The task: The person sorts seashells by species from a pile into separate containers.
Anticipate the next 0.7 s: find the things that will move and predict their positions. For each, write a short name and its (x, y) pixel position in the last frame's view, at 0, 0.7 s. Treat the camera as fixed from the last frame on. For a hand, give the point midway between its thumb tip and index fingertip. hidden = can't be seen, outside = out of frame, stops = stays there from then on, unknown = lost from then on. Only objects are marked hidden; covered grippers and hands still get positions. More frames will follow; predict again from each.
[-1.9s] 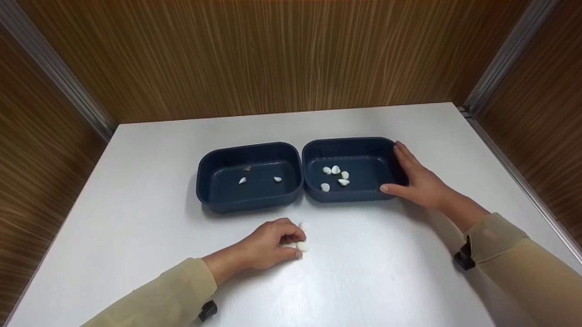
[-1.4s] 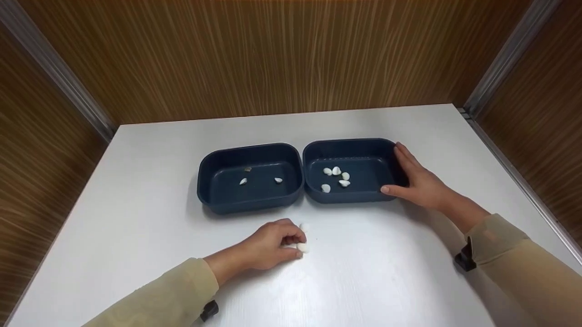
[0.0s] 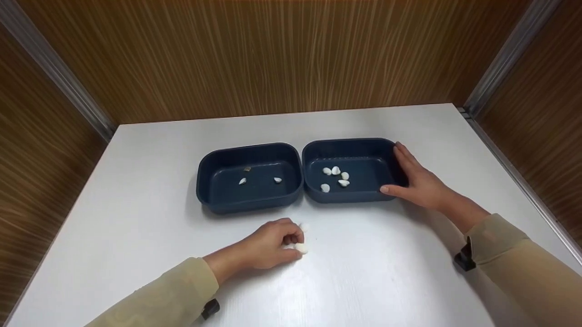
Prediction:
small white seashell: (301, 248) (306, 221)
left hand: (304, 247) (312, 220)

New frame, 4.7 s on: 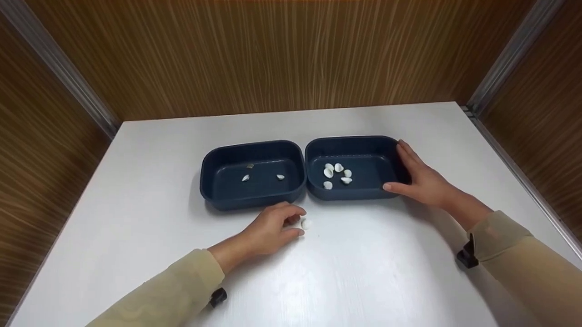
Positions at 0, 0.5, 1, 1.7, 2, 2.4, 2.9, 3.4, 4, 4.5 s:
small white seashell: (306, 223) (306, 223) (306, 223) (306, 224) (306, 225) (307, 225) (307, 227) (307, 225) (310, 219) (316, 189)
left hand: (308, 221) (311, 222) (311, 221) (311, 222) (311, 223) (310, 223) (309, 224) (310, 224) (315, 217) (321, 188)

